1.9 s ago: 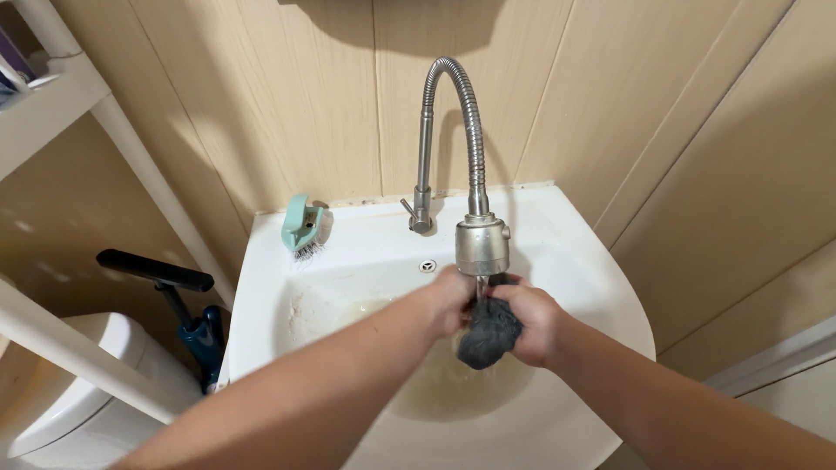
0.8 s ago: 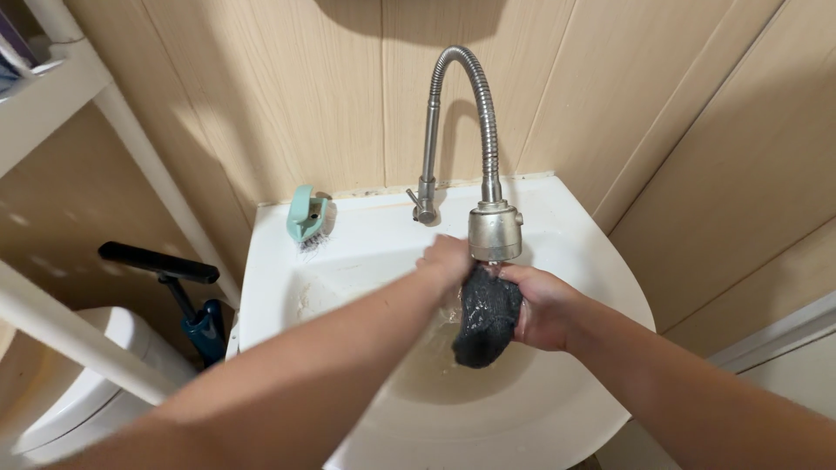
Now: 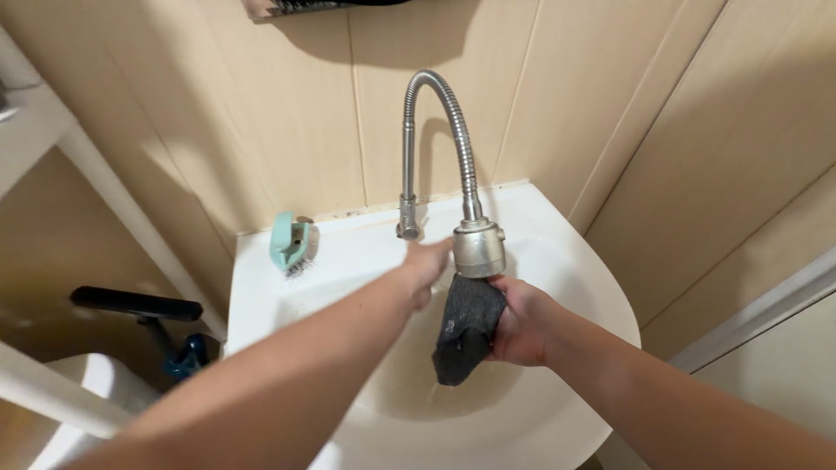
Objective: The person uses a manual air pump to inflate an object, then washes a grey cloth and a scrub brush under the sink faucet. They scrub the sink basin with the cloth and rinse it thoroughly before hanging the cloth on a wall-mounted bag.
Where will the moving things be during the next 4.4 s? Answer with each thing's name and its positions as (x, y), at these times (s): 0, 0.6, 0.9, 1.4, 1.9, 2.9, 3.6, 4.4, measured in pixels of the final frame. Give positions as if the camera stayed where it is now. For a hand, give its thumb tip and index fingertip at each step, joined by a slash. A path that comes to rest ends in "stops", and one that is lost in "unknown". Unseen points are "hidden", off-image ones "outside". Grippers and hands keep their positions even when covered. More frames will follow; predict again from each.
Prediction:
grey cloth: (468, 329) (424, 310) (392, 278) (406, 287) (403, 298) (325, 155) (290, 125) (420, 183)
left hand: (455, 236)/(430, 240) (420, 236)/(422, 247) (436, 228)/(454, 212) (454, 197)/(469, 219) (437, 179)/(453, 213) (273, 89)/(306, 70) (215, 20)/(265, 9) outside
right hand: (483, 279)/(455, 292) (430, 257)/(397, 287) (371, 281)/(368, 259) (369, 298)/(379, 289) (357, 299)/(375, 301) (359, 43)/(369, 62) outside outside

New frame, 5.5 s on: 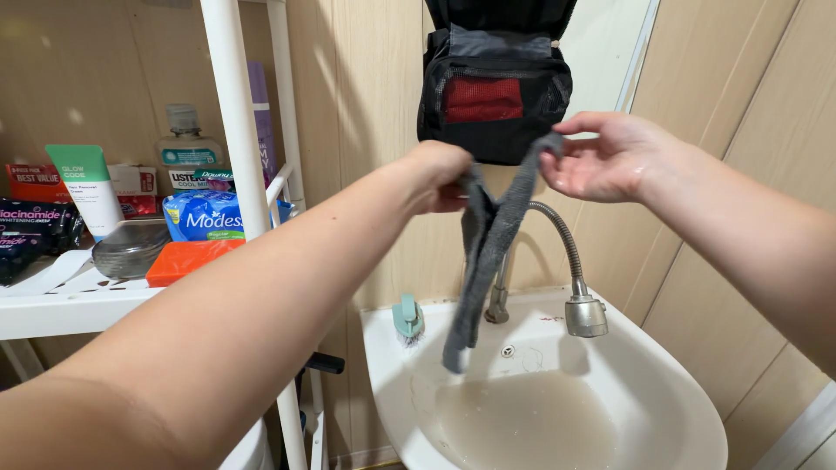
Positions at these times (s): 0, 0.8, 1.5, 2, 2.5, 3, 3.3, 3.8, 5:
grey cloth: (490, 248) (503, 258) (501, 265) (506, 238) (500, 280) (488, 326) (486, 265) (552, 222) (539, 246)
left hand: (463, 161)/(469, 168) (435, 122)/(447, 131) (528, 129)/(533, 136) (469, 169)/(455, 168) (415, 148)/(453, 213) (449, 266)/(448, 268) (470, 208)/(471, 208) (539, 184)/(573, 178) (521, 213)/(537, 215)
right hand: (557, 128)/(556, 138) (619, 126)/(616, 132) (539, 180)/(501, 165) (582, 171)/(574, 167) (527, 164)/(502, 204) (532, 270)/(523, 259) (574, 213)/(552, 216) (622, 225)/(604, 221) (552, 239)/(555, 227)

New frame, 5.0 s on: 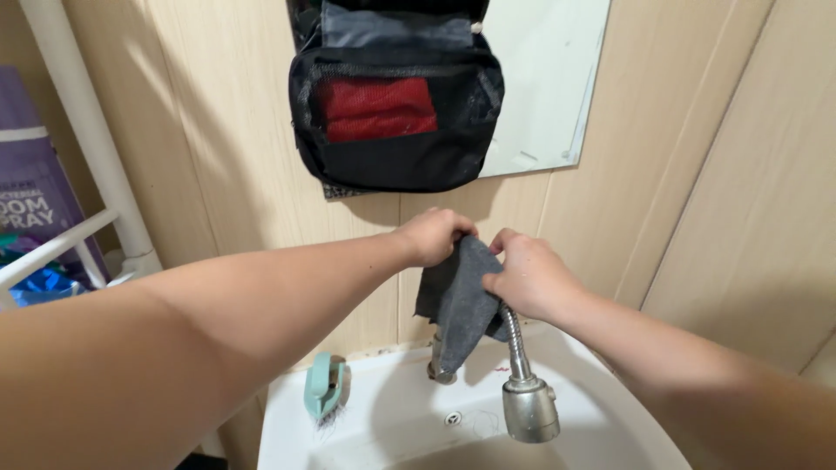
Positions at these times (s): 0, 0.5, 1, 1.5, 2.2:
grey cloth: (464, 300) (476, 273) stops
left hand: (456, 236)/(478, 237) outside outside outside outside
right hand: (490, 278)/(496, 258) outside outside outside outside

